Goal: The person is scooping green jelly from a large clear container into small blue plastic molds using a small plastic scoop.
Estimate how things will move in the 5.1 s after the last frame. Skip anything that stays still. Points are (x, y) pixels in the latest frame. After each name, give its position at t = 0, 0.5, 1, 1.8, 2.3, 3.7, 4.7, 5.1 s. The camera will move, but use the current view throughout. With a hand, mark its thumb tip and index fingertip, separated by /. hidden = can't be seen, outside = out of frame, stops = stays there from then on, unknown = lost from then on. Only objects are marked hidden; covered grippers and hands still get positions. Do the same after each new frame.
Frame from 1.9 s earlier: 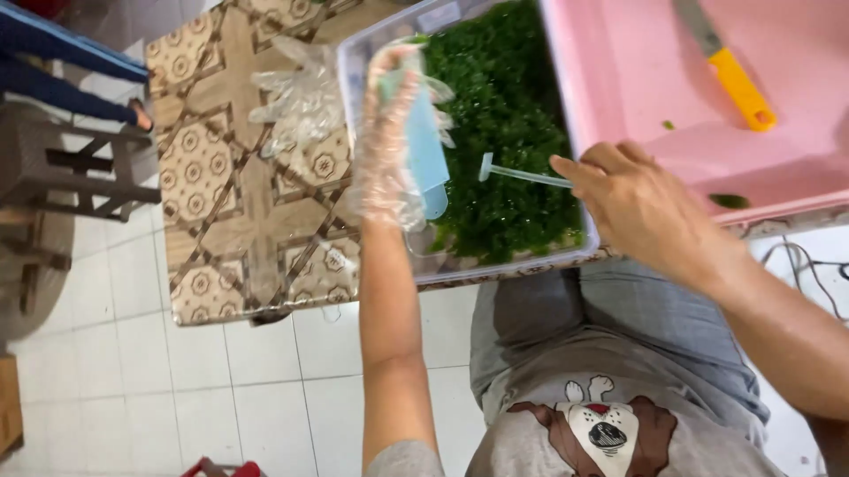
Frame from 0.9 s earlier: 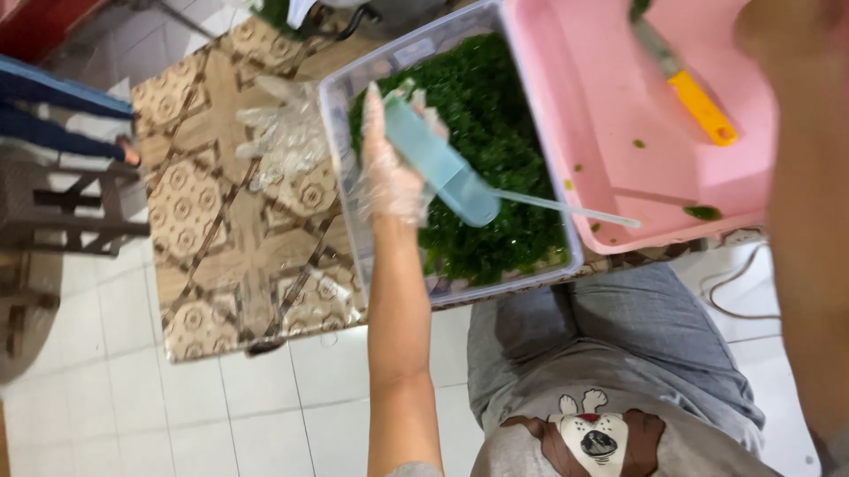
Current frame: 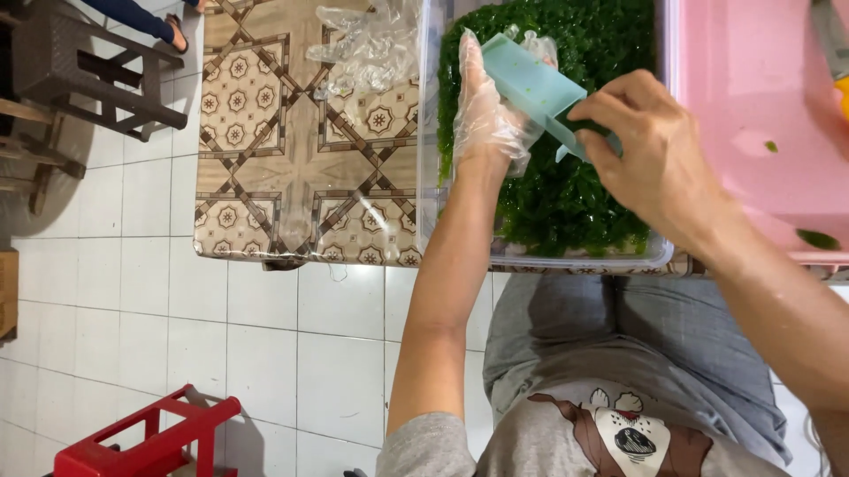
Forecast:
light blue plastic mold tube: (537, 90) (532, 97) (518, 96) (555, 117) (554, 109) (560, 108) (569, 116) (514, 112)
thin plastic plunger scoop: (646, 192) (646, 192) (625, 154) (602, 166) (581, 138) (614, 139) (591, 130) (590, 180)
left hand: (459, 36)/(497, 53) (449, 40)/(455, 42) (431, 48)/(427, 40) (495, 36)/(520, 45) (491, 37)/(517, 46) (511, 28)/(515, 18) (527, 35)/(549, 39) (527, 46)/(534, 30)
right hand: (588, 128)/(578, 110) (626, 179)/(652, 152) (653, 180)/(655, 175) (598, 165)/(601, 139) (589, 152)/(593, 139) (614, 141)/(628, 149) (578, 129)/(603, 130) (629, 207)/(625, 199)

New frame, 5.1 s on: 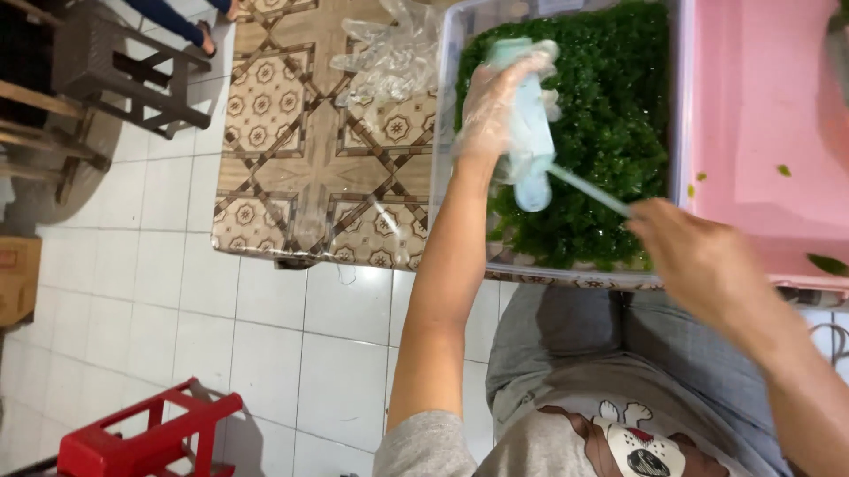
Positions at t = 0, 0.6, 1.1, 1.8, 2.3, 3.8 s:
light blue plastic mold tube: (528, 126) (571, 132) (568, 129) (576, 132) (567, 127) (580, 131)
thin plastic plunger scoop: (600, 195) (659, 125) (641, 128) (662, 132) (639, 133) (641, 136)
left hand: (543, 63)/(551, 48) (590, 165)/(592, 105) (598, 167)/(592, 144) (593, 166)/(604, 139) (591, 158)/(587, 141) (603, 159)/(603, 148)
right hand: (638, 222)/(634, 215) (693, 146)/(685, 126) (683, 138)/(676, 128) (709, 139)/(705, 136) (684, 125)/(684, 136) (717, 126)/(697, 138)

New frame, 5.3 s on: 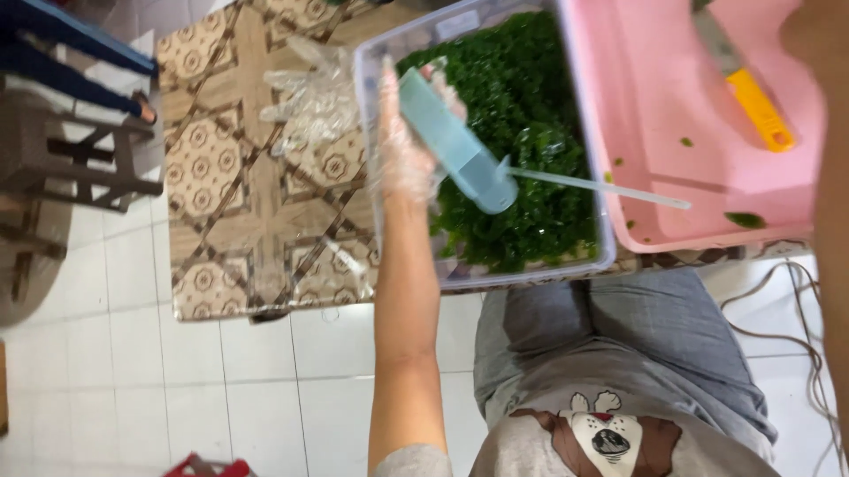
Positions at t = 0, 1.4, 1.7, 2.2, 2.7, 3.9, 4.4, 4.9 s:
light blue plastic mold tube: (455, 140) (462, 127) (461, 128) (495, 144) (499, 144) (502, 130) (501, 131) (464, 138)
thin plastic plunger scoop: (597, 187) (580, 149) (558, 178) (528, 190) (516, 168) hidden hidden (534, 179)
left hand: (385, 69)/(427, 69) (383, 84)/(435, 83) (381, 89)/(421, 92) (425, 79)/(455, 83) (430, 83)/(459, 87) (432, 86)/(461, 84) (466, 100)/(472, 70) (447, 74)/(447, 73)

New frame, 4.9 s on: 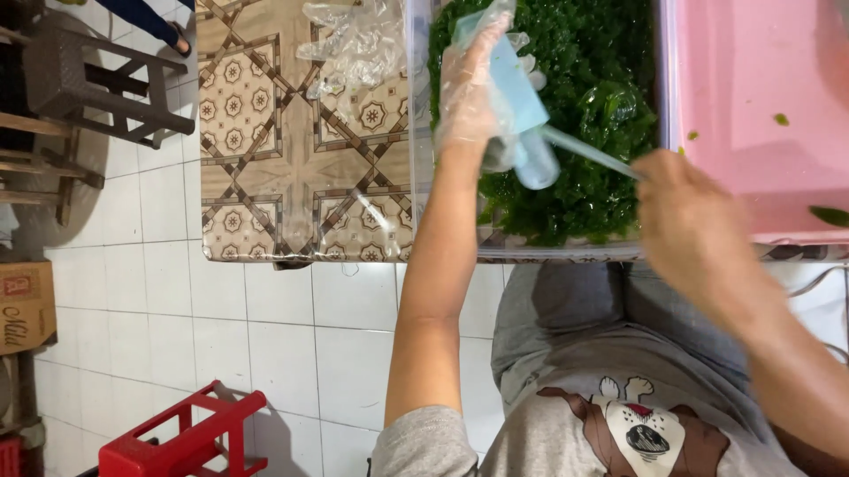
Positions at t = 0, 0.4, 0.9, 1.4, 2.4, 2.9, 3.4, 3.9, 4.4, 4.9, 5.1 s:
light blue plastic mold tube: (515, 99) (542, 90) (544, 100) (546, 103) (543, 107) (551, 107) (547, 112) (552, 115) (551, 88) (516, 96) (506, 101)
thin plastic plunger scoop: (594, 154) (671, 96) (628, 85) (628, 102) (622, 109) (628, 106) (628, 116) (636, 109) (651, 120) (647, 231) (647, 231)
left hand: (507, 20)/(505, 20) (574, 106)/(551, 44) (559, 138)/(551, 71) (571, 140)/(561, 117) (571, 145)/(578, 118) (573, 145)/(579, 117) (569, 148)/(583, 126) (573, 148)/(579, 125) (580, 119)/(586, 87) outside outside
right hand: (661, 190)/(634, 173) (716, 125)/(701, 105) (686, 100)/(669, 84) (696, 93)/(676, 96) (687, 112)/(675, 111) (695, 114)/(685, 104) (700, 110)/(692, 112) (731, 94)/(693, 106) (736, 134)/(699, 134) unknown

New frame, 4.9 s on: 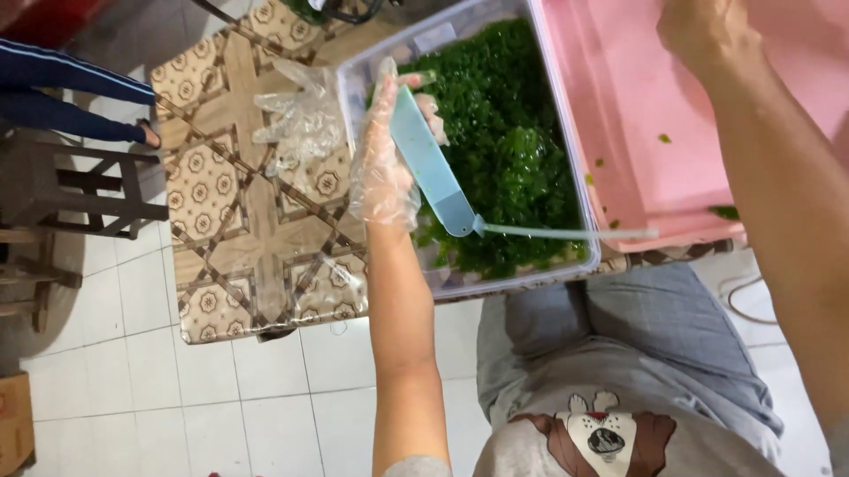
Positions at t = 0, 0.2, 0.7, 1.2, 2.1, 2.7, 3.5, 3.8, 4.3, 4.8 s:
light blue plastic mold tube: (430, 162) (423, 166) (424, 153) (406, 141) (440, 157) (447, 152) (445, 153) (428, 150) stops
thin plastic plunger scoop: (566, 233) (566, 233) (566, 233) (566, 233) (566, 233) (566, 233) (566, 233) (536, 260) (524, 264) (553, 180)
small green jelly slice: (724, 212) (724, 212) (724, 212) (724, 212) (716, 233) (722, 182) (451, 168) (442, 160) hidden hidden
left hand: (387, 77)/(418, 80) (380, 86)/(408, 86) (341, 103)/(345, 87) (356, 123)/(393, 102) (367, 113)/(404, 102) (368, 111)/(417, 99) (369, 108)/(414, 93) (359, 113)/(398, 92) (354, 120)/(383, 124) (352, 121)/(377, 117)

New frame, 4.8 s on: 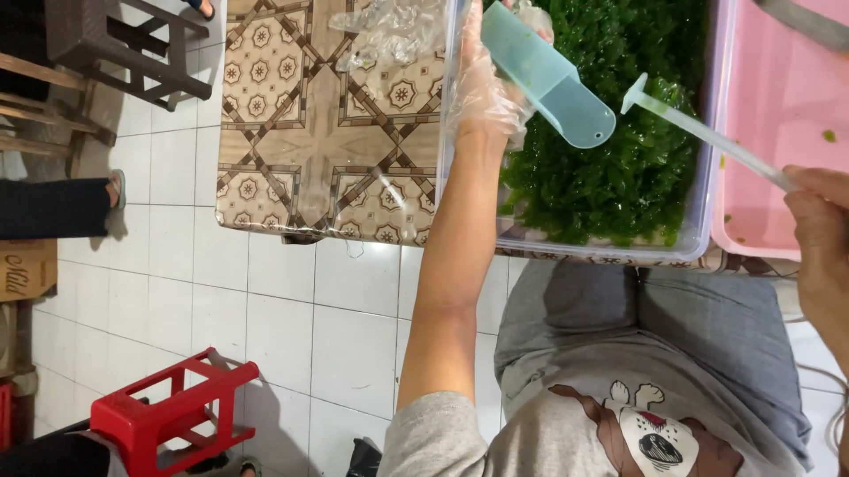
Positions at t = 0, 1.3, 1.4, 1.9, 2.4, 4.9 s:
light blue plastic mold tube: (545, 76) (620, 103) (617, 104) (595, 92) (606, 102) (568, 49)
thin plastic plunger scoop: (712, 136) (672, 158) (675, 154) (666, 134) (652, 126) (718, 113)
left hand: (476, 6)/(503, 11) outside/(607, 27) outside/(603, 25) outside/(555, 7) (526, 5)/(577, 20) (611, 72)/(583, 13)
right hand: (798, 197)/(783, 175) (632, 148)/(659, 133) (632, 140)/(658, 133) (699, 153)/(716, 166) (678, 140)/(695, 147) (769, 169)/(763, 142)

